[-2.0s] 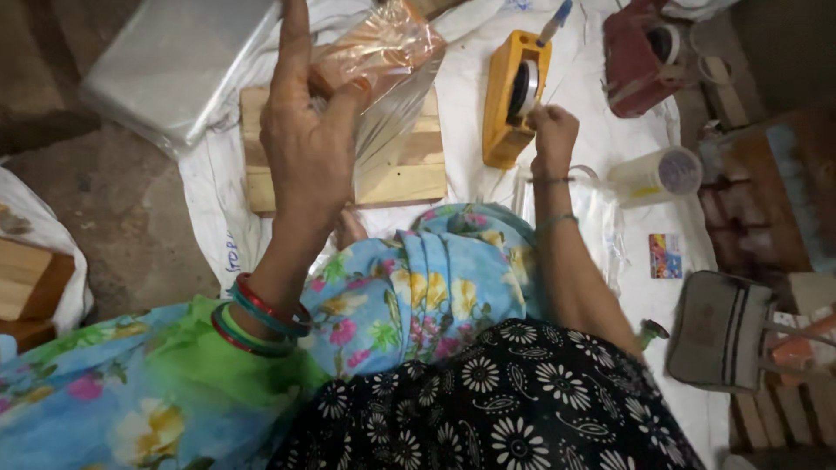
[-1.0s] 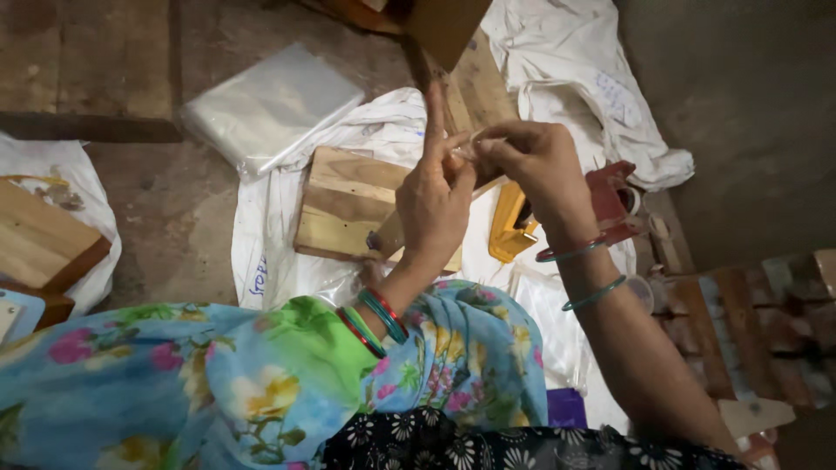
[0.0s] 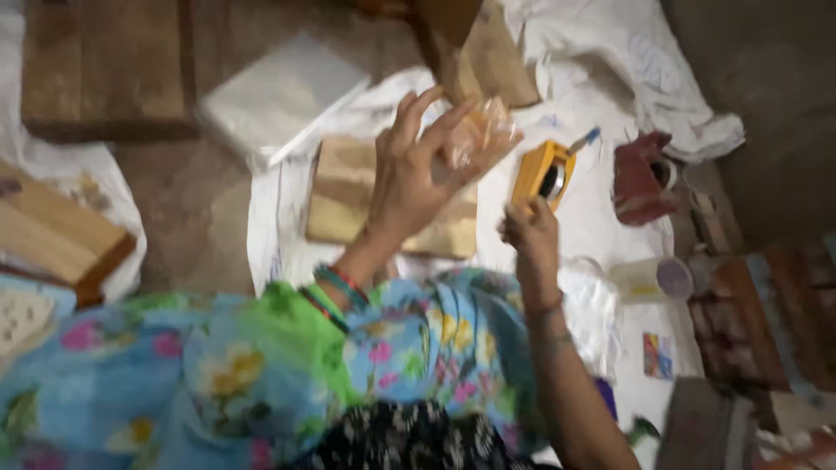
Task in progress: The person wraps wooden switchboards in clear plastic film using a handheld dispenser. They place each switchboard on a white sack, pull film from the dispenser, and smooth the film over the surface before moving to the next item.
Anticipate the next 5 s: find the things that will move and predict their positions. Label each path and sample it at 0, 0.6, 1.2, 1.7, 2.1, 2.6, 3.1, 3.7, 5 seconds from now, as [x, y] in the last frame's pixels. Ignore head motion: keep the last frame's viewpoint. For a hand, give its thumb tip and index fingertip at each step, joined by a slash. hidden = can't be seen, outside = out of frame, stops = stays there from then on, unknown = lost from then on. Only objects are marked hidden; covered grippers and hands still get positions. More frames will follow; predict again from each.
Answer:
wooden switchboard wrapped in clear plastic: [460, 154] [493, 155] [492, 152] [478, 172] [454, 180] [457, 166] [446, 194] [451, 175] [418, 240]
left hand: [476, 165]/[462, 114] [494, 170]/[488, 125] [497, 165]/[490, 118] [504, 182]/[466, 99] [488, 185]/[490, 126] [480, 170]/[474, 116] [474, 192]/[448, 118] [442, 237]/[410, 213] [328, 254]/[329, 248]
right hand: [511, 213]/[515, 218] [569, 213]/[569, 212] [539, 239]/[540, 243] [573, 146]/[564, 150] [504, 149]/[519, 148] [498, 157]/[513, 146] [456, 205]/[472, 213] [455, 279]/[460, 280] [468, 280]/[469, 277]

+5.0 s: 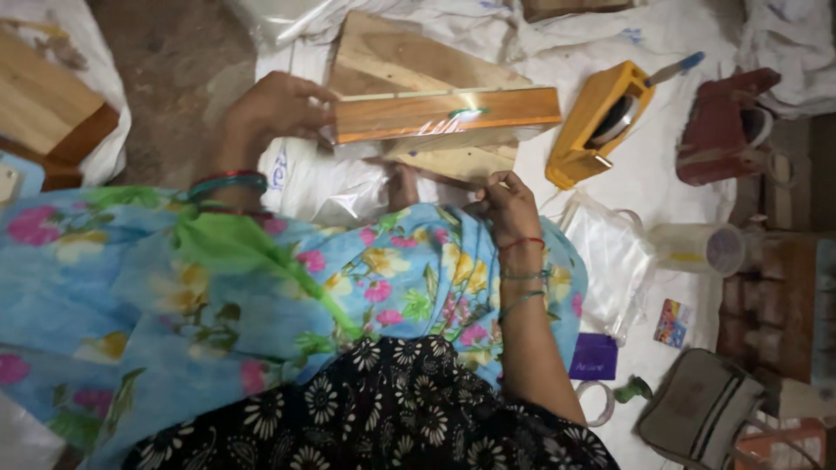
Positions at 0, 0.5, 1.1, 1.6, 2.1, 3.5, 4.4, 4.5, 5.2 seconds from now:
wooden switchboard wrapped in clear plastic: [444, 120] [448, 114] [444, 113] [451, 112] [455, 110] [447, 123] [430, 123] [430, 122] [456, 108]
left hand: [329, 114]/[333, 106] [475, 146]/[489, 87] [484, 132]/[497, 101] [490, 132]/[505, 100] [498, 125]/[524, 97] [516, 161]/[521, 95] [517, 142]/[552, 104] [517, 139]/[550, 113] [473, 135]/[509, 98]
right hand: [492, 183]/[494, 180] [644, 162]/[643, 162] [614, 163]/[604, 169] [564, 133]/[561, 132] [520, 126]/[538, 134] [630, 145]/[623, 149] [532, 136]/[549, 142] [532, 141]/[551, 147] [552, 156]/[565, 156]

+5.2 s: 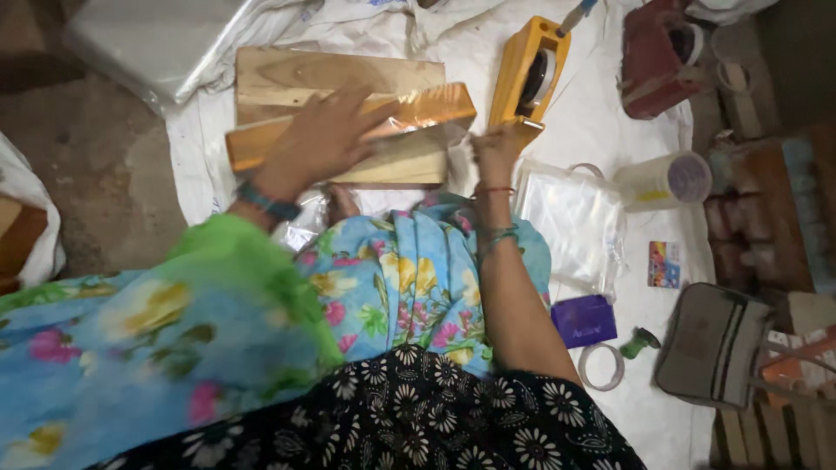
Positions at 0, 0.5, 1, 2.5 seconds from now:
wooden switchboard wrapped in clear plastic: [350, 131] [390, 111] [392, 103] [372, 101]
left hand: [378, 151]/[398, 104] [365, 156]/[364, 107] [394, 165]/[374, 110] [352, 168]/[331, 97]
right hand: [477, 137]/[489, 133] [553, 105]/[547, 103] [526, 142]/[527, 151] [395, 156]/[405, 145]

